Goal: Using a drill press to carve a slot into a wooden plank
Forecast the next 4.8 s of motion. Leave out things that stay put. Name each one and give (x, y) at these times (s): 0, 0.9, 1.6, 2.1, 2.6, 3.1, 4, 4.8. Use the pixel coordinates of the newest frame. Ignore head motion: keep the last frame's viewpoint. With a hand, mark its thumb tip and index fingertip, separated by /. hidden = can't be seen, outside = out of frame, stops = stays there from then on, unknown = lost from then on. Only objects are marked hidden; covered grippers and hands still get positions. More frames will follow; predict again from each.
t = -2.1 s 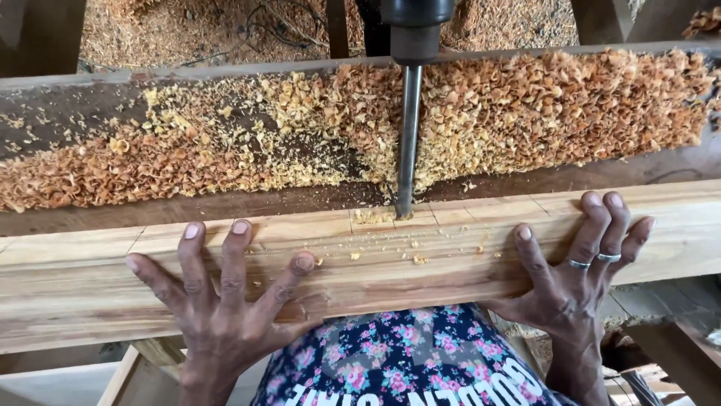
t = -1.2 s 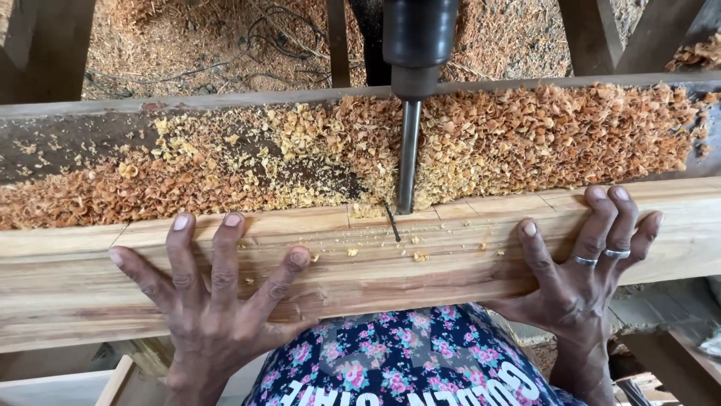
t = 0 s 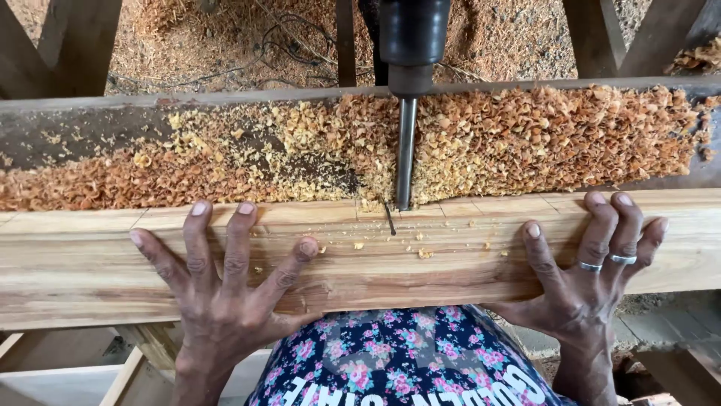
long light wooden plank: (381, 256) (321, 329) (364, 303) (362, 289) (359, 284) (360, 281) stops
left hand: (343, 301)/(312, 236) (363, 335)/(349, 297) (332, 369)/(301, 301) (323, 325)/(300, 283) (305, 309)/(298, 277) (301, 295)/(296, 280) (295, 289)/(292, 275) (310, 309)/(289, 274)
right hand: (476, 288)/(526, 225) (449, 346)/(492, 324) (466, 322)/(528, 274) (476, 303)/(510, 257) (474, 297)/(513, 256) (475, 299)/(513, 250) (482, 293)/(513, 247) (475, 300)/(511, 248)

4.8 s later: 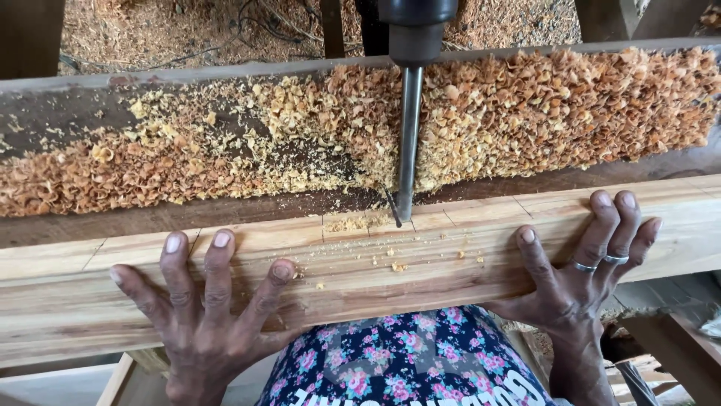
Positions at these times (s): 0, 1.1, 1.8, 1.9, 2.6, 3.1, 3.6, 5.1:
left hand: (310, 302)/(286, 267) (300, 297)/(284, 256) (315, 300)/(285, 249) (318, 303)/(285, 247) (323, 305)/(281, 242) (327, 313)/(279, 239) (321, 316)/(283, 255) (304, 291)/(291, 262)
right hand: (485, 284)/(523, 227) (482, 278)/(524, 222) (496, 267)/(528, 214) (496, 268)/(528, 213) (477, 278)/(531, 205) (472, 287)/(532, 203) (467, 302)/(522, 224) (463, 296)/(521, 230)

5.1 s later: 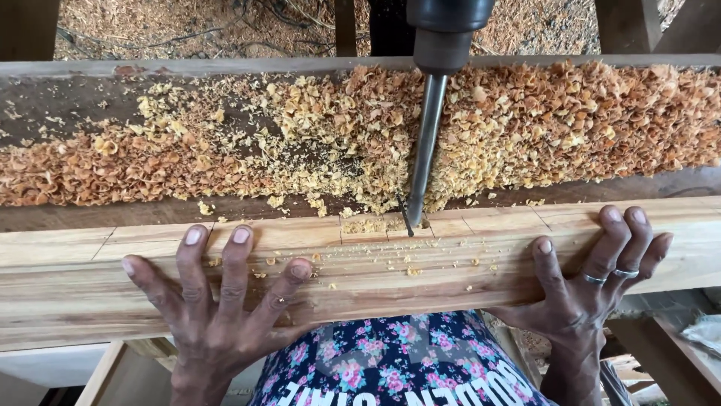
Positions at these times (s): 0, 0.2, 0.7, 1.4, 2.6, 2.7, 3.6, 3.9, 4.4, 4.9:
long light wooden plank: (372, 268) (372, 267) (373, 267) (374, 264) (375, 258) (376, 258) (377, 251) (380, 252) (365, 277) (363, 279)
left hand: (310, 289)/(301, 261) (313, 291)/(303, 262) (326, 297)/(303, 257) (326, 295)/(303, 252) (324, 289)/(303, 245) (320, 282)/(304, 246) (333, 294)/(303, 236) (341, 306)/(294, 230) (314, 298)/(300, 261) (296, 279)/(297, 267)
right hand: (469, 300)/(534, 239) (467, 298)/(533, 238) (472, 305)/(537, 236) (472, 299)/(540, 232) (484, 293)/(548, 225) (495, 292)/(553, 223) (506, 280)/(555, 215) (485, 299)/(562, 211) (479, 311)/(540, 246) (489, 311)/(533, 250)

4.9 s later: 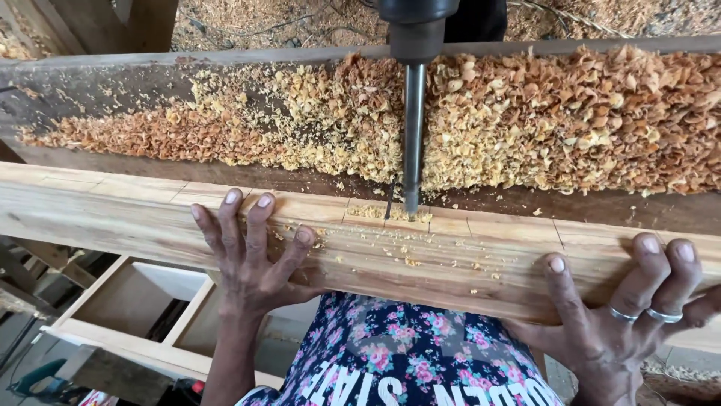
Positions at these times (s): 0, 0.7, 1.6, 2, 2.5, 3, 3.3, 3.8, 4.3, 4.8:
long light wooden plank: (370, 250) (380, 244) (380, 241) (380, 238) (378, 234) (374, 227) (372, 225) (377, 241) (380, 248) (381, 242)
left hand: (318, 241)/(310, 227) (330, 259)/(314, 227) (332, 266)/(314, 224) (338, 279)/(312, 221) (333, 261)/(311, 213) (323, 243)/(302, 206) (315, 232)/(306, 197) (345, 289)/(306, 215) (345, 276)/(317, 232) (346, 280)/(316, 224)
right hand: (497, 312)/(560, 256) (483, 289)/(545, 245) (511, 281)/(553, 241) (494, 291)/(552, 241) (509, 281)/(556, 232) (493, 274)/(558, 223) (489, 279)/(555, 218) (479, 298)/(549, 234) (484, 329)/(550, 251) (532, 273)/(564, 244)

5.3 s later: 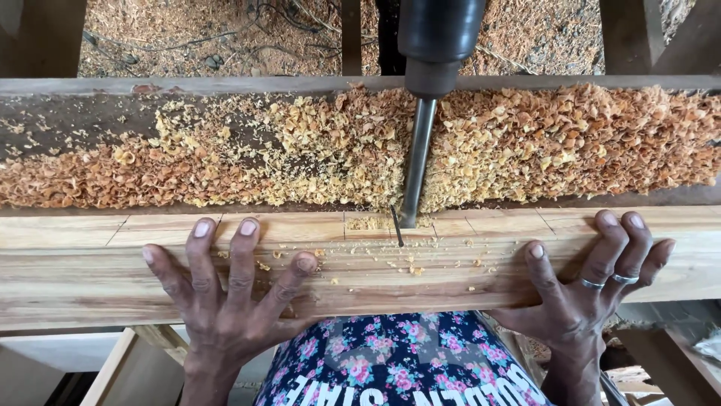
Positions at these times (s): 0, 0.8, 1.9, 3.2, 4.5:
long light wooden plank: (374, 264) (374, 260) (363, 271) (369, 288) (367, 263)
left hand: (338, 305)/(308, 256) (339, 295)/(300, 245) (337, 321)/(290, 264) (379, 241)/(345, 216) (343, 306)/(329, 252)
right hand: (474, 311)/(529, 243) (481, 301)/(533, 233) (465, 302)/(514, 247) (458, 333)/(518, 258) (473, 282)/(485, 236)

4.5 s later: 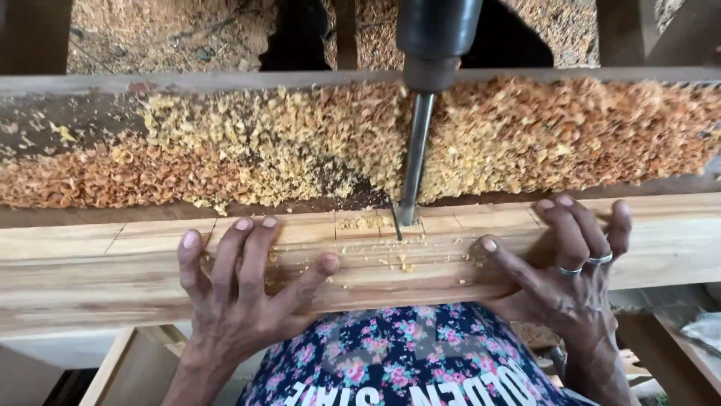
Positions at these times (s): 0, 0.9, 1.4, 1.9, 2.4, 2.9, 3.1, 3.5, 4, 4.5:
long light wooden plank: (367, 259) (380, 262) (381, 249) (374, 257) (363, 248) (379, 258) (384, 258) (397, 254) (413, 253) (364, 251)
left hand: (345, 302)/(330, 250) (354, 302)/(347, 251) (356, 288)/(344, 233) (350, 315)/(337, 248) (314, 276)/(306, 243) (326, 288)/(313, 245) (338, 294)/(322, 247) (348, 290)/(343, 248) (359, 296)/(358, 248) (312, 291)/(294, 244)
right hand: (472, 275)/(484, 231) (481, 259)/(493, 239) (492, 247)/(521, 215) (474, 257)/(489, 233) (465, 272)/(479, 224) (475, 311)/(494, 226) (478, 313)/(500, 226) (497, 298)/(517, 233) (522, 271)/(529, 237) (462, 279)/(477, 231)

